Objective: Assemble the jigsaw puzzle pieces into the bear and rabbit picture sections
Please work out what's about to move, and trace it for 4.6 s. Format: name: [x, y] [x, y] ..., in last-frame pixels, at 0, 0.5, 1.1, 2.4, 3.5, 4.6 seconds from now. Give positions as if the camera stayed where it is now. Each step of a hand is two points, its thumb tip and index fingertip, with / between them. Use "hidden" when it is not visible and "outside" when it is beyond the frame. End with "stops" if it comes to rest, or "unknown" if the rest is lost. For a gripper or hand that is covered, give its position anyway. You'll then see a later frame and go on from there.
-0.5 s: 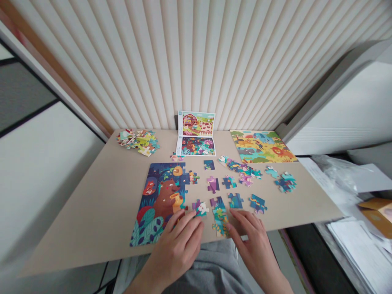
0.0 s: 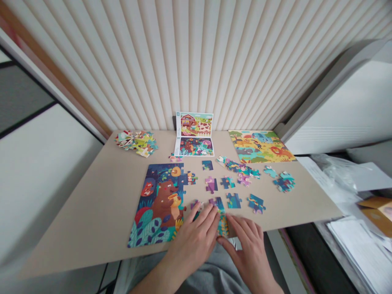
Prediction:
left hand: [219, 233]/[222, 214] [217, 234]/[221, 218] [215, 241]/[221, 227] [208, 256]/[219, 239] [127, 224]/[131, 208] [214, 250]/[221, 236]
right hand: [222, 237]/[226, 216] [224, 240]/[222, 224] [225, 238]/[221, 224] [223, 226]/[217, 213] [229, 234]/[223, 226] [222, 230]/[217, 206]

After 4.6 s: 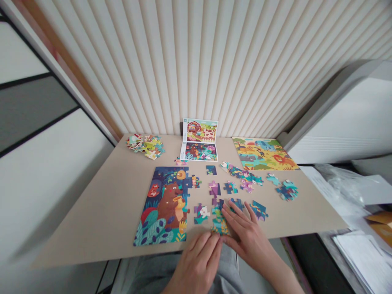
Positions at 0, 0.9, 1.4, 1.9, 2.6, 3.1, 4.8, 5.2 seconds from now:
teal and pink puzzle piece: [181, 162] [181, 162] [181, 162] [181, 162] [181, 162] [181, 162] [177, 156] [177, 151]
left hand: [217, 253]/[223, 240] [214, 254]/[221, 238] [212, 253]/[221, 236] [213, 254]/[220, 238] [211, 253]/[220, 237] [212, 253]/[220, 236] [182, 160]/[183, 152] [177, 155]/[179, 145]
right hand: [224, 234]/[220, 209] [225, 203]/[218, 199] [222, 203]/[214, 202] [221, 208]/[215, 207] [218, 216]/[213, 208] [221, 216]/[216, 213] [230, 217]/[226, 212] [229, 217]/[226, 213]

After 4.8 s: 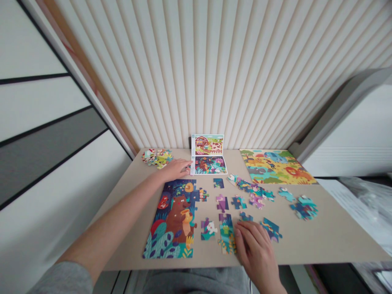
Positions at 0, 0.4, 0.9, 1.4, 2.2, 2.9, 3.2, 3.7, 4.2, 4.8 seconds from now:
teal and pink puzzle piece: [186, 169] [186, 164] [189, 180] [202, 191] [216, 196] [215, 198] [215, 197] [210, 203] [207, 204] [210, 203]
left hand: [190, 173]/[192, 166] [186, 168]/[188, 158] [187, 186]/[188, 171] [199, 197]/[199, 183] [183, 193]/[188, 190] [188, 199]/[193, 196] [187, 198]/[192, 195] [204, 217]/[206, 195] [201, 214]/[203, 197] [206, 211]/[208, 197]
right hand: [239, 235]/[234, 230] [238, 235]/[234, 230] [238, 226]/[232, 223] [203, 191]/[207, 196] [219, 189]/[219, 193] [219, 190]/[218, 194] [219, 190]/[217, 194] [215, 197]/[212, 200] [232, 184]/[231, 185] [226, 210]/[222, 201]

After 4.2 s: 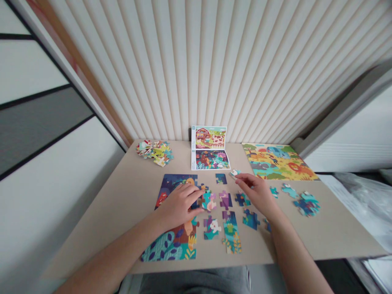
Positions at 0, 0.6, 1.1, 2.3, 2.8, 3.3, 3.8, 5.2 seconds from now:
pink owl puzzle piece: [261, 198] [261, 198] [261, 198] [261, 198] [261, 198] [261, 198] [261, 198] [228, 190]
dark blue patterned puzzle piece: [248, 181] [248, 181] [248, 181] [248, 181] [248, 181] [249, 181] [265, 186] [264, 188]
right hand: [237, 180]/[235, 180] [229, 206]/[225, 197] [231, 201]/[224, 191] [230, 200]/[224, 192] [263, 175]/[259, 172] [246, 185]/[247, 174] [261, 188]/[264, 179] [231, 194]/[232, 182]

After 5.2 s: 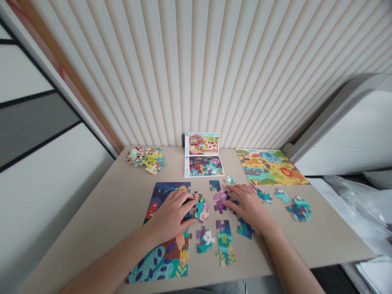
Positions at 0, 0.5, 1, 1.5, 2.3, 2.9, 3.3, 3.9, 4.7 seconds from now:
teal and pink puzzle piece: [202, 210] [202, 211] [200, 211] [200, 209] [200, 211] [199, 210] [183, 194] [187, 191] [224, 190]
left hand: [195, 220]/[199, 202] [195, 219]/[198, 203] [193, 218]/[198, 201] [193, 217]/[198, 202] [193, 218]/[198, 202] [193, 219]/[197, 203] [176, 201]/[178, 187] [182, 198]/[186, 185] [224, 197]/[224, 184]
right hand: [225, 201]/[226, 189] [224, 202]/[222, 187] [229, 200]/[224, 185] [229, 199]/[223, 185] [221, 211]/[219, 193] [222, 209]/[219, 195] [223, 212]/[219, 194] [224, 205]/[221, 195] [230, 200]/[227, 180]

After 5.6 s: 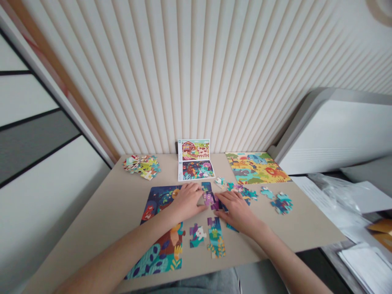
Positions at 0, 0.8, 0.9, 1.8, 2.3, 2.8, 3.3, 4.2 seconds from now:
left hand: [208, 206]/[205, 198] [206, 205]/[207, 187] [206, 204]/[207, 187] [208, 204]/[207, 200] [208, 205]/[208, 197] [208, 206]/[208, 198] [208, 206]/[207, 198] [191, 194]/[192, 189]
right hand: [217, 213]/[214, 198] [214, 203]/[210, 196] [214, 202]/[210, 196] [213, 203]/[210, 202] [214, 206]/[211, 204] [216, 207]/[209, 202] [216, 206]/[209, 202] [214, 203]/[210, 197]

